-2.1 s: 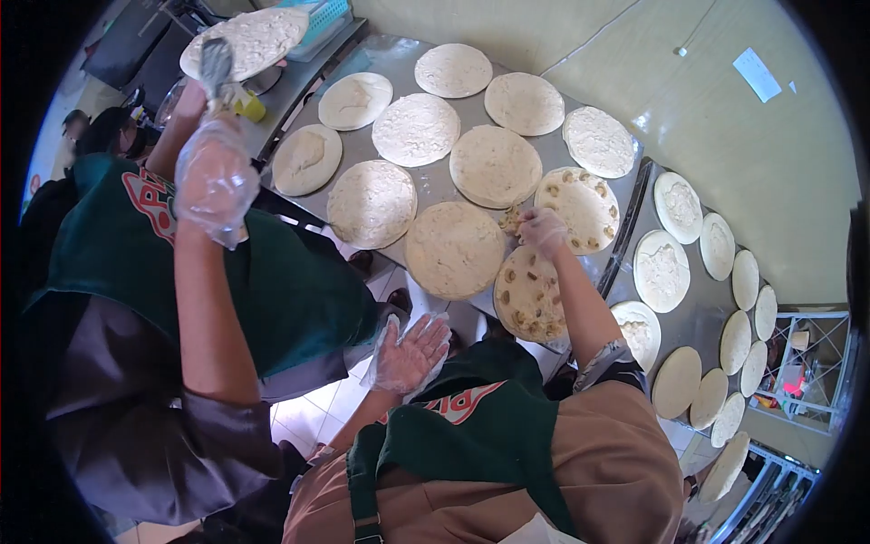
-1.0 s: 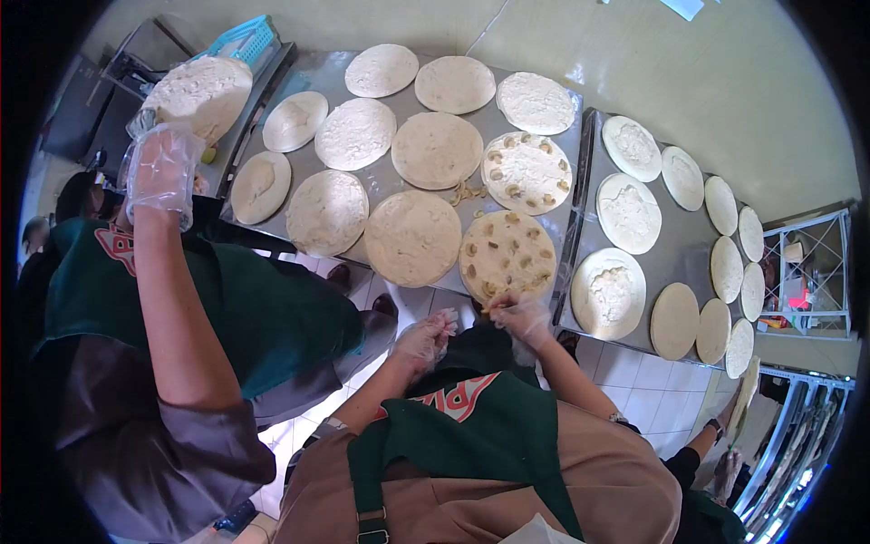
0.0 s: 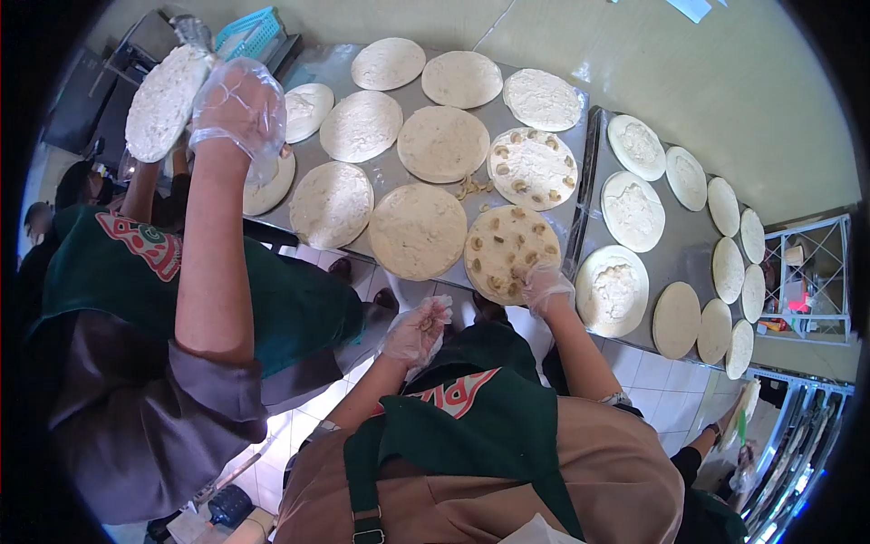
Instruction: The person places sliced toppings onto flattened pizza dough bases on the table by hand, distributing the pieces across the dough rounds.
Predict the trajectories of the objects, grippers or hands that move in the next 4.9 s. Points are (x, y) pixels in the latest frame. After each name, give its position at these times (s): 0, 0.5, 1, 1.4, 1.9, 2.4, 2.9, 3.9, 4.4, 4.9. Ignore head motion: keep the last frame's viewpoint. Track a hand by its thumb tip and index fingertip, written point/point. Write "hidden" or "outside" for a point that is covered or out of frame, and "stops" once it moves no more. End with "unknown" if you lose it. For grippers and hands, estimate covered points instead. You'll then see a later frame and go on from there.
small handful of mushroom slices: (430, 322) (422, 323) (415, 326) (421, 310) (448, 295) (559, 191) (532, 136) hidden hidden hidden
left hand: (427, 301)/(436, 302) (416, 301)/(432, 302) (409, 305)/(425, 306) (396, 287)/(433, 286) (410, 269)/(456, 263) (407, 266)/(442, 256) (386, 304)/(404, 304) (386, 324)/(398, 319) (383, 333)/(395, 326) (386, 337)/(397, 327)
right hand: (523, 281)/(521, 274) (516, 261)/(512, 255) (501, 255)/(508, 252) (508, 252)/(509, 242) (454, 303)/(444, 289) (553, 192)/(553, 189) (531, 139)/(530, 136) (473, 194)/(474, 192) (438, 197)/(436, 200) (487, 171)/(488, 170)

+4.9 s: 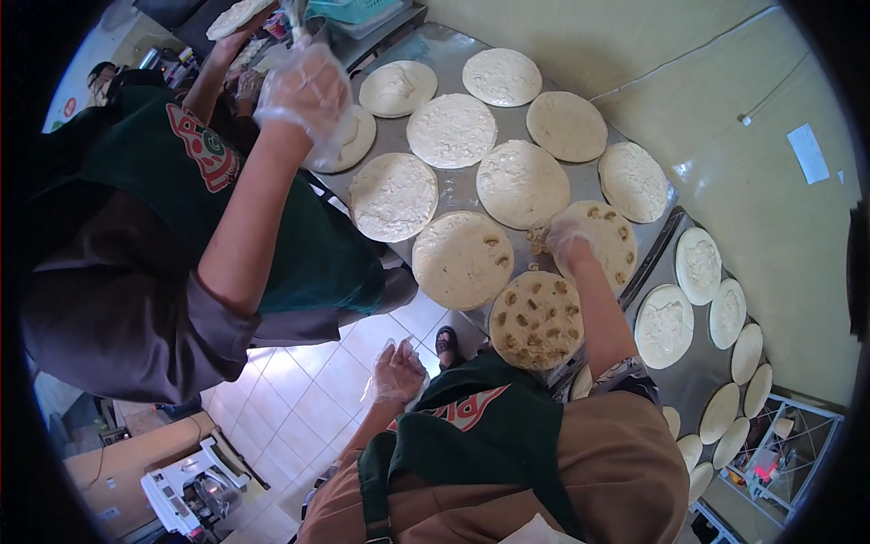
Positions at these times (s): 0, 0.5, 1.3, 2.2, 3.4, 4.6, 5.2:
pile of mushroom slices: (537, 239) (529, 243) (466, 309) (461, 316) (472, 313) (402, 338) (395, 321)
mushroom slice: hidden hidden hidden hidden (478, 294) (478, 219) (471, 230)
left hand: (392, 346)/(406, 344) (428, 315)/(441, 314) (463, 290)/(471, 294) (457, 296)/(466, 304) (464, 289)/(481, 291) (387, 317)/(407, 312) (356, 301)/(394, 286)
right hand: (552, 236)/(554, 234) (534, 252)/(535, 247) (550, 258)/(548, 256) (528, 259)/(527, 254) (485, 303)/(480, 297) (476, 219)/(471, 218) (467, 235)/(466, 231)

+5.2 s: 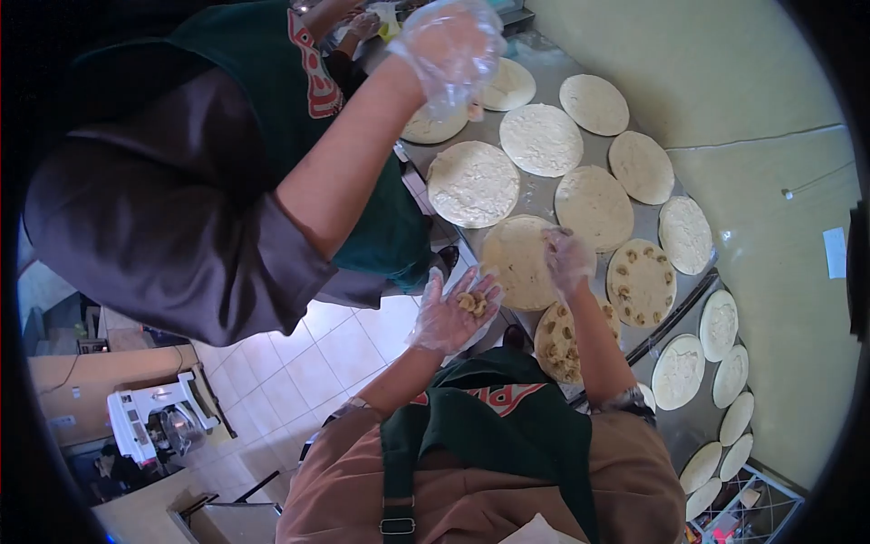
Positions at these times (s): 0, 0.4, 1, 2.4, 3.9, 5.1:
pile of mushroom slices: (470, 303) (493, 293) (474, 321) (447, 295) (480, 295) (445, 311)
mushroom slice: hidden (501, 287) (532, 259) (519, 227) stops
left hand: (435, 274)/(475, 269) (457, 265)/(503, 263) (453, 287)/(482, 292) (404, 270)/(450, 260) (444, 262)/(488, 259) (418, 284)/(457, 281)
right hand: (546, 241)/(544, 237) (494, 304)/(493, 286) (528, 261)/(529, 259) (474, 301)/(472, 299) (480, 307)/(488, 300) (551, 308)/(559, 298)

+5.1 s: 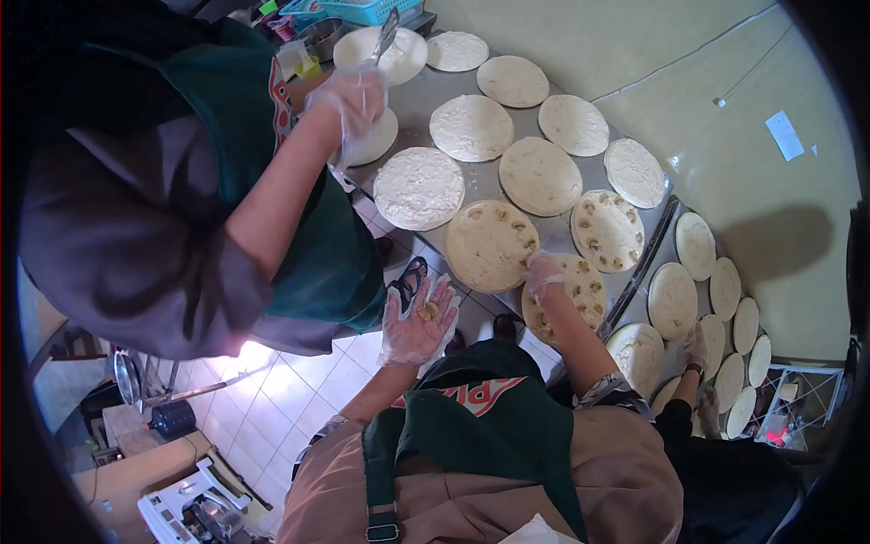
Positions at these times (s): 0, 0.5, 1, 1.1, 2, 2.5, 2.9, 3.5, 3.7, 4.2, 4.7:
pile of mushroom slices: (427, 311) (419, 313) (430, 315) (437, 315) (430, 317) (443, 319) hidden hidden hidden hidden hidden
left hand: (393, 293)/(429, 280) (383, 295)/(422, 280) (388, 293)/(436, 281) (397, 292)/(444, 284) (402, 296)/(438, 292) (420, 297)/(455, 297) (398, 311)/(431, 309) (375, 323)/(409, 319) (377, 319)/(411, 316) (436, 308)/(459, 309) (377, 338)/(395, 333)
right hand: (528, 280)/(533, 269) (526, 289)/(529, 278) (500, 279)/(497, 275) (470, 300)/(465, 293) (493, 281)/(499, 277) (443, 327)/(446, 319) (473, 290)/(477, 286) (477, 275)/(479, 274) (470, 289)/(469, 283) (503, 323)/(499, 298) (502, 273)/(503, 259)

